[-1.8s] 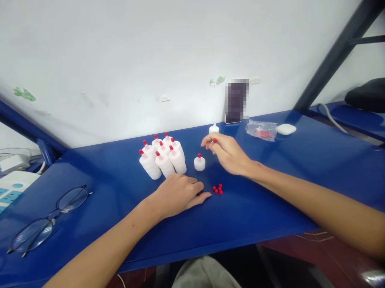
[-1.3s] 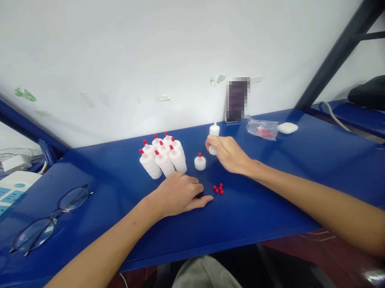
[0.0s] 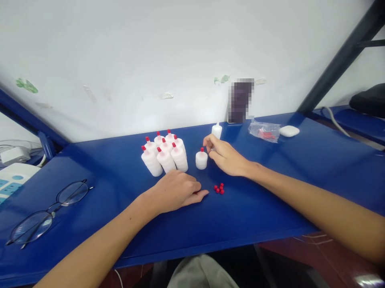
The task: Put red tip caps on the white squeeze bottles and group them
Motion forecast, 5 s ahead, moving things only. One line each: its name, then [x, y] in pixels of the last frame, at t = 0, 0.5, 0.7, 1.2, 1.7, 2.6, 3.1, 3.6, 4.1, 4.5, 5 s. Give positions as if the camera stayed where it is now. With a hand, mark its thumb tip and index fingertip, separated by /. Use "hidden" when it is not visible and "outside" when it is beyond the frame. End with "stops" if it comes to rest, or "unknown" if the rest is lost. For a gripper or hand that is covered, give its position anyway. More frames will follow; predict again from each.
left hand: [205, 192]/[187, 197] [207, 194]/[189, 196] [209, 185]/[190, 191] [209, 185]/[191, 192] [208, 188]/[192, 192] [217, 199]/[198, 190] [212, 198]/[202, 193] [206, 188]/[213, 188] [208, 186]/[215, 181] [200, 172]/[207, 168] [206, 179]/[207, 178]
right hand: [212, 153]/[203, 148] [209, 149]/[202, 150] [214, 147]/[212, 154] [197, 190]/[216, 194] [200, 190]/[200, 182] [209, 176]/[200, 173] [218, 144]/[210, 150] [205, 146]/[196, 146] [197, 147]/[192, 146] [207, 147]/[202, 146] [204, 182]/[201, 174]

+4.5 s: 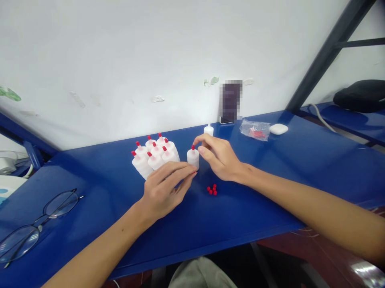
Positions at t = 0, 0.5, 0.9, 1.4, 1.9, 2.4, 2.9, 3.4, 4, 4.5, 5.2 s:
white squeeze bottle with red tip: [193, 158] [193, 158] [193, 158] [193, 158] [193, 158] [193, 158] [193, 158] [191, 156] [182, 155] stops
white squeeze bottle: [208, 130] [208, 130] [208, 130] [208, 130] [208, 130] [208, 130] [208, 130] [208, 130] [208, 130] [202, 139] [208, 143]
white nozzle top with red tip: hidden hidden hidden hidden hidden [190, 167] [194, 144] [190, 146] [181, 147] stops
left hand: [191, 175]/[198, 171] [197, 181]/[198, 180] [199, 184]/[202, 182] [199, 186]/[204, 181] [199, 185]/[205, 175] [184, 173]/[185, 167] [184, 172]/[185, 150] [200, 187]/[204, 183] [197, 182]/[202, 170] [219, 200]/[206, 185] [205, 192]/[190, 195]
right hand: [198, 149]/[194, 148] [195, 184]/[191, 177] [198, 183]/[189, 176] [200, 181]/[193, 178] [198, 178]/[190, 175] [191, 178]/[184, 165] [196, 154]/[194, 143] [193, 153]/[192, 145] [217, 125]/[219, 116] [200, 137]/[201, 138] [206, 139]/[202, 138]

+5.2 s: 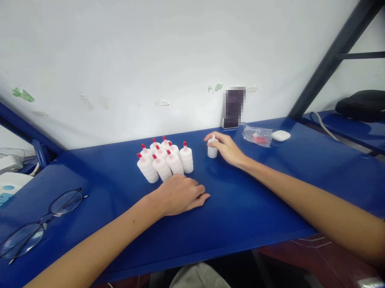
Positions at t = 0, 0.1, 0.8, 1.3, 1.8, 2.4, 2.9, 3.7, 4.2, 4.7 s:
white squeeze bottle: [212, 148] [209, 152] hidden hidden [203, 181] [204, 177] [204, 174] [206, 168] [206, 174] [201, 173]
white nozzle top with red tip: hidden hidden hidden hidden hidden [204, 151] [197, 172] [200, 169] [197, 176] [191, 172]
left hand: [208, 196]/[192, 199] [202, 195]/[186, 200] [196, 173]/[185, 192] [200, 187]/[194, 196] [200, 187]/[191, 196] [207, 198]/[191, 204] [207, 198]/[191, 204] [207, 196]/[196, 199] [206, 194]/[195, 199] [207, 200]/[191, 204]
right hand: [209, 144]/[206, 142] [205, 152]/[200, 151] [195, 170]/[206, 181] [192, 186]/[210, 189] [195, 187]/[210, 186] [202, 157]/[204, 157] [198, 179]/[196, 172] [199, 175]/[202, 175] [201, 183]/[196, 170] [194, 176]/[200, 175]

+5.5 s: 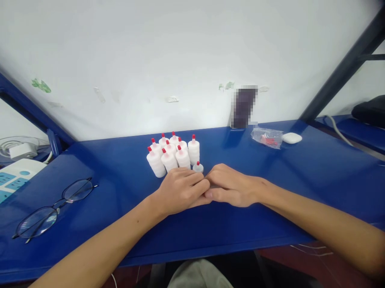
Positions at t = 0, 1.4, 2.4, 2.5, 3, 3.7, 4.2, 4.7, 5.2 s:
left hand: [214, 188]/[198, 194] [219, 203]/[204, 195] [215, 195]/[216, 192] [214, 188]/[215, 185] [210, 182]/[212, 179] [210, 180]/[213, 172] [200, 171]/[210, 168] [200, 165]/[206, 169] [200, 161]/[191, 178]
right hand: [201, 195]/[223, 193] [207, 159]/[203, 152] [204, 162]/[209, 167] [207, 167]/[215, 176] [203, 184]/[207, 183] [210, 171]/[215, 176] [209, 180]/[210, 183] [192, 182]/[196, 184] [207, 170]/[205, 166]

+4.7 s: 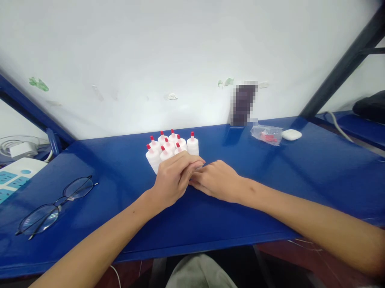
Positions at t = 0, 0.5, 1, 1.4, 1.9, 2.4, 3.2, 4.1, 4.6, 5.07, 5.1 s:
left hand: [198, 163]/[204, 166] [198, 159]/[189, 175] [205, 160]/[202, 170] [213, 167]/[206, 176] [210, 165]/[208, 166] [207, 161]/[206, 169] [213, 185]/[214, 175] [212, 172]/[206, 170] [208, 173]/[210, 172] [207, 173]/[208, 162] [206, 173]/[206, 162]
right hand: [190, 180]/[195, 181] [205, 167]/[203, 164] [204, 168]/[201, 157] [205, 172]/[199, 164] [206, 169]/[200, 162] [207, 162]/[203, 161] [208, 146]/[216, 161] [215, 163]/[217, 174] [204, 176]/[219, 178] [204, 170]/[222, 175] [205, 168]/[223, 173]

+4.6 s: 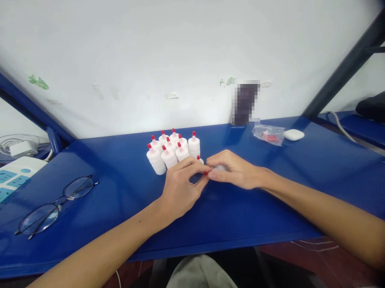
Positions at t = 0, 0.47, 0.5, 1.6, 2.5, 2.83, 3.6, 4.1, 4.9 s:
white squeeze bottle: [220, 168] [224, 163] [225, 162] [219, 160] [226, 171] hidden hidden [231, 172] [225, 169]
left hand: [211, 173]/[212, 172] [209, 172]/[210, 161] [208, 172]/[208, 161] [209, 193]/[204, 199] [199, 169]/[200, 177] [197, 169]/[203, 174] [198, 170]/[206, 173] [201, 163]/[210, 177] [204, 167]/[213, 167]
right hand: [207, 175]/[222, 178] [207, 169]/[225, 174] [208, 168]/[226, 172] [211, 148]/[207, 149] [214, 183]/[213, 177] [201, 188]/[208, 185] [202, 182]/[205, 185] [209, 166]/[204, 166] [207, 170]/[202, 164]

